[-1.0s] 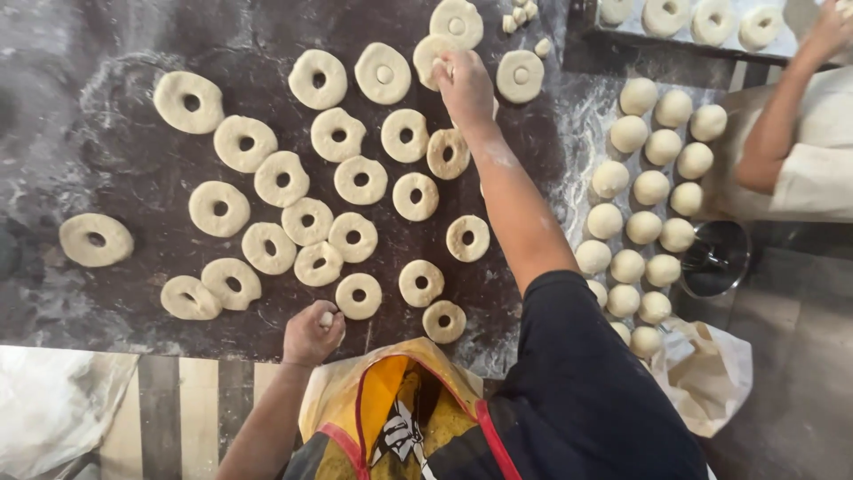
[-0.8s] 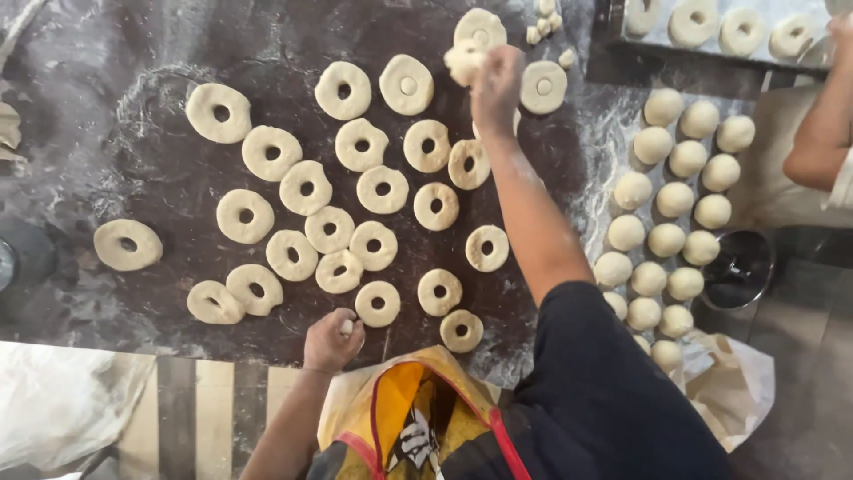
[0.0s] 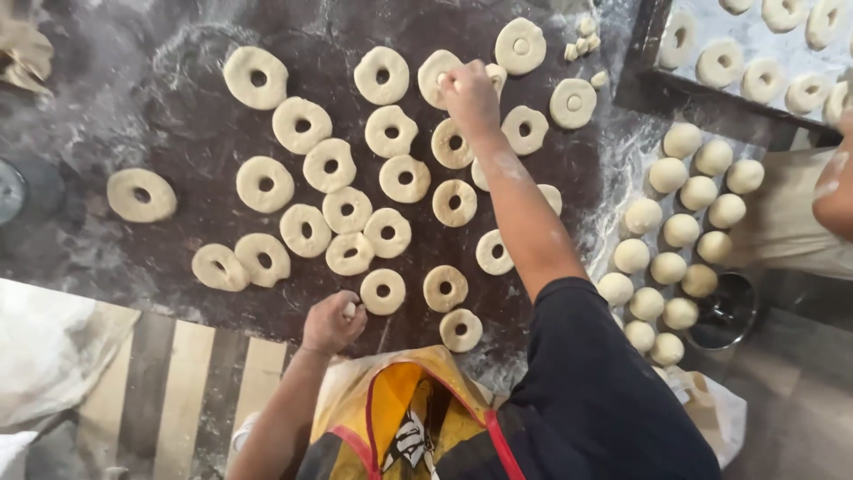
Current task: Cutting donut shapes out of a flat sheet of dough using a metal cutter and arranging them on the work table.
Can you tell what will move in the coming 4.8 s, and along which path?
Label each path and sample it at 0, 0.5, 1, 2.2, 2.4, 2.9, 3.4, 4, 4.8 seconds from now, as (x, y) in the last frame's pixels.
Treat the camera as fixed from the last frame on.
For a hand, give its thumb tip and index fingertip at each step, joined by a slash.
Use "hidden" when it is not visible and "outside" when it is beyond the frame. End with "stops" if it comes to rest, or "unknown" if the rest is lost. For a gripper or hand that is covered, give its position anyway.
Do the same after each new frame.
bunch of small dough cut-outs: (582, 39) (582, 39) (582, 39) outside (546, 107) (409, 355) (327, 379) (198, 416) (12, 403)
dough ring: (520, 47) (515, 27) (533, 52) stops
left hand: (363, 306)/(356, 300) (358, 304)/(352, 298) (357, 300)/(350, 296) (359, 300)/(352, 297) (358, 299)/(350, 294) (371, 311)/(366, 304) (353, 309)/(350, 276) (149, 323)/(99, 301) outside
right hand: (442, 78)/(448, 74) (526, 25)/(530, 26) (526, 14)/(531, 13) (568, 9)/outside (560, 7)/(558, 2) (459, 278)/(446, 279) (319, 318)/(328, 297) (295, 274)/(272, 271) (183, 292)/(161, 281)

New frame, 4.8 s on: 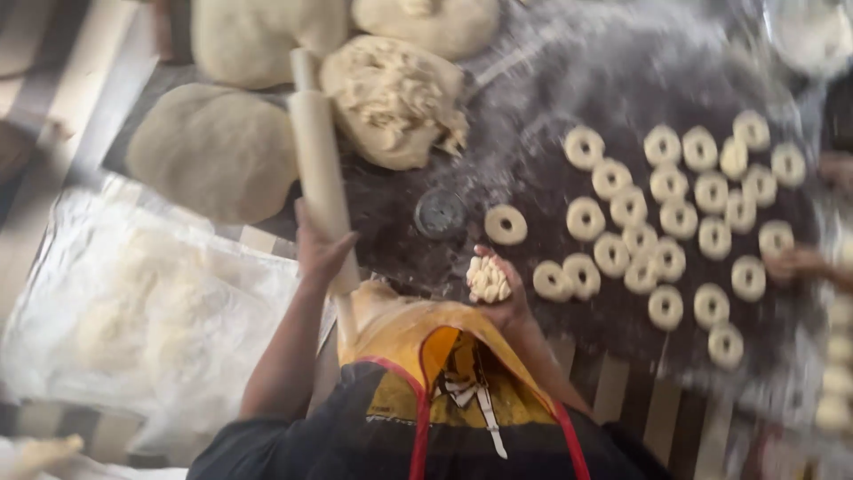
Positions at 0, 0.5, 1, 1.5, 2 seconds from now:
wooden rolling pin: (323, 187) (429, 210) (556, 105) (601, 80) (570, 94)
bunch of small dough cut-outs: (488, 279) (535, 287) (590, 299) (595, 298) (560, 217)
left hand: (356, 235)/(306, 195) (406, 300)/(369, 238) (532, 149)/(519, 86) (517, 145)/(509, 120) (487, 266)/(492, 220)
right hand: (498, 258)/(478, 250) (552, 270)/(533, 259) (608, 286)/(594, 274) (618, 289)/(605, 278) (582, 201)/(566, 194)

